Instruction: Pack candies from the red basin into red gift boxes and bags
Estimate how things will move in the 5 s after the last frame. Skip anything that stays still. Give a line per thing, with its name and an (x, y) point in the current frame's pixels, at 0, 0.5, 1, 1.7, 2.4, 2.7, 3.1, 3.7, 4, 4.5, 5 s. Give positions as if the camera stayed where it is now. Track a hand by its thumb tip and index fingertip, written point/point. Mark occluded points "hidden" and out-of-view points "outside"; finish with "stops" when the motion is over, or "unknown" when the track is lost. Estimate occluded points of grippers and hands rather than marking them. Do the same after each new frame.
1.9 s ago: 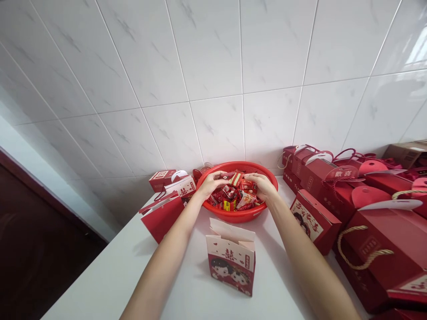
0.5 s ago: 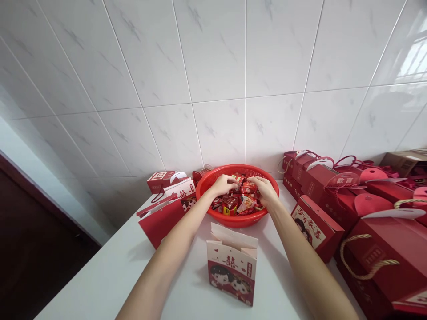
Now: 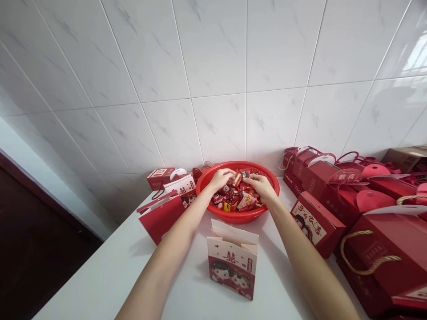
handful of red wrapped candies: (247, 179) (247, 176) (249, 174) (249, 172) (243, 176) (246, 174) (245, 175) (244, 175) (248, 174) (248, 171) (257, 164)
few red and white wrapped candies: hidden hidden hidden hidden (230, 171) hidden hidden hidden hidden (227, 187) (221, 202)
left hand: (234, 177)/(237, 179) (234, 204)/(230, 198) (236, 206)/(236, 204) (236, 189)/(238, 180) (237, 177)/(239, 170) (242, 189)/(241, 185) (241, 186)/(237, 190) (238, 186)/(237, 191) (227, 198)/(225, 198) (227, 197)/(234, 186) (214, 198)/(219, 193)
right hand: (239, 179)/(246, 182) (241, 179)/(246, 181) (240, 175)/(248, 179) (242, 171)/(248, 178) (239, 175)/(244, 180) (243, 173)/(246, 177) (242, 175)/(245, 177) (242, 176)/(244, 178) (245, 173)/(249, 176) (246, 169)/(248, 173) (255, 163)/(258, 168)

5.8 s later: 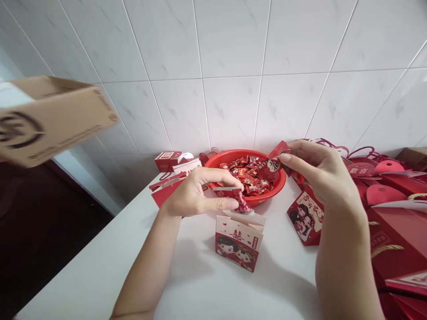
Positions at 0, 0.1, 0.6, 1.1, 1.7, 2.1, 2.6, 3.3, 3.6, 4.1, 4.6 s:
red and white cartoon couple gift box: (239, 242) (239, 242) (239, 242) (238, 234) (244, 229) (248, 226) (250, 229) (250, 230) (249, 234) (250, 234) (245, 230)
handful of red wrapped candies: (278, 157) (278, 160) (271, 174) (267, 179) (268, 184) (269, 189) (270, 189) (262, 200) (259, 204) (255, 206) (264, 199)
few red and white wrapped candies: (238, 200) (238, 204) (237, 209) (235, 200) (242, 195) (244, 200) (247, 207) (245, 210) (245, 213) hidden hidden
left hand: (238, 204)/(241, 193) (240, 210)/(240, 203) (241, 215)/(236, 209) (243, 211)/(242, 205) (247, 201)/(255, 197) (251, 201)/(251, 212) (248, 217)/(254, 212) (242, 216)/(244, 222) (243, 221)/(255, 217) (244, 223)/(241, 217) (241, 212)/(243, 216)
right hand: (278, 155)/(276, 158) (278, 158)/(276, 162) (270, 172)/(273, 173) (269, 174)/(270, 177) (265, 180)/(270, 180) (270, 186)/(271, 189) (271, 187)/(270, 190) (259, 207)/(251, 204) (259, 208)/(255, 211) (260, 206)/(256, 204) (263, 204)/(266, 202)

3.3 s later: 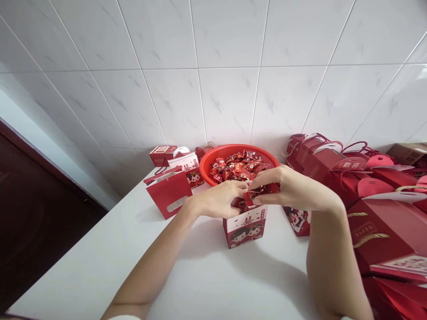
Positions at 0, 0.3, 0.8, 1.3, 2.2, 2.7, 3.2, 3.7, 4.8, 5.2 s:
red and white cartoon couple gift box: (245, 223) (244, 227) (244, 227) (240, 223) (244, 220) (243, 220) (270, 234) (262, 228) (257, 238) (241, 189)
handful of red wrapped candies: (258, 193) (254, 197) (251, 199) (259, 192) (255, 188) hidden hidden hidden hidden hidden
left hand: (238, 209)/(239, 214) (238, 214)/(250, 210) (239, 216)/(237, 210) (237, 205)/(238, 209) (242, 214)/(250, 198) (241, 218)/(256, 197) (258, 241)/(292, 221) (253, 233)/(274, 219) (251, 229)/(275, 227) (230, 182)/(240, 166)
right hand: (254, 200)/(247, 197) (254, 201)/(250, 204) (255, 199)/(251, 197) (258, 197)/(261, 195) (250, 194)/(248, 191) (242, 175)/(246, 184) (268, 167)/(273, 168) (266, 159)/(272, 170) (247, 157)/(250, 165) (256, 165)/(239, 161)

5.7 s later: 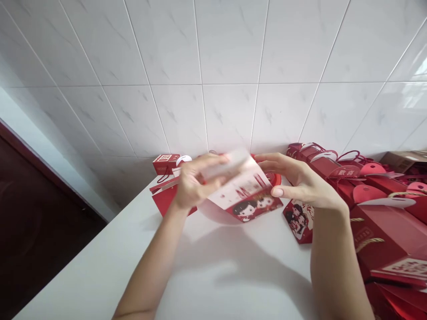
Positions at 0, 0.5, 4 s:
red and white cartoon couple gift box: (242, 188) (250, 195) (232, 234)
left hand: (229, 178)/(234, 164) (236, 178)/(236, 151) (207, 250)/(249, 239)
right hand: (266, 196)/(250, 162) (259, 182)/(247, 174) (266, 271)/(265, 238)

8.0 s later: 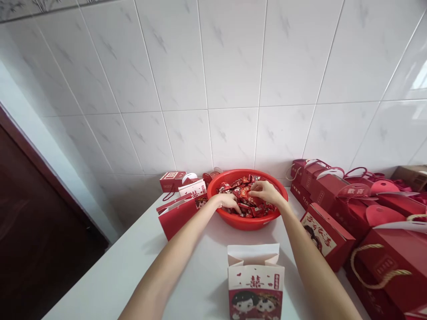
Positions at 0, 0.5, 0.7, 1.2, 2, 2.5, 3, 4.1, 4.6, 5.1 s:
handful of red candy packets: hidden hidden (253, 186) (260, 180) (262, 182) (263, 181) (262, 180) (273, 180) (275, 181) (281, 178)
right hand: (249, 193)/(251, 193) (246, 201)/(245, 192) (250, 186)/(250, 185) (259, 175)/(261, 187) (257, 178)/(261, 186) (260, 179)/(262, 184) (257, 179)/(253, 181) (262, 174)/(263, 179) (271, 174)/(273, 176) (278, 172)/(280, 174)

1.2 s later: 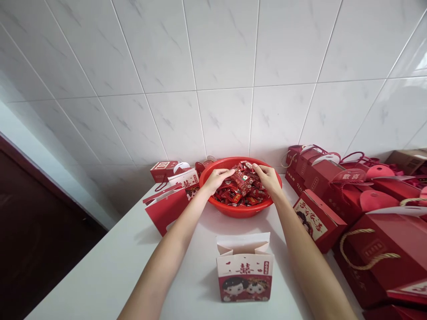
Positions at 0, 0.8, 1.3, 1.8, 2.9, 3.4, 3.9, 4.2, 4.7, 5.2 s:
handful of red candy packets: (252, 168) (255, 170) (255, 169) (254, 168) (266, 168) (268, 168) (274, 166) stops
left hand: (238, 171)/(236, 176) (235, 180)/(236, 166) (239, 185)/(237, 170) (251, 174)/(247, 160) (245, 168)/(242, 166) (227, 176)/(232, 175) (221, 188)/(227, 180) (223, 174)/(225, 175) (224, 181)/(224, 177) (244, 170)/(241, 168)
right hand: (251, 163)/(254, 175) (250, 166)/(254, 174) (253, 167)/(255, 172) (249, 167)/(245, 169) (254, 162)/(255, 167) (263, 161)/(266, 163) (271, 159)/(274, 161) (271, 159)/(274, 161) (270, 158)/(270, 159) (261, 164)/(260, 164)

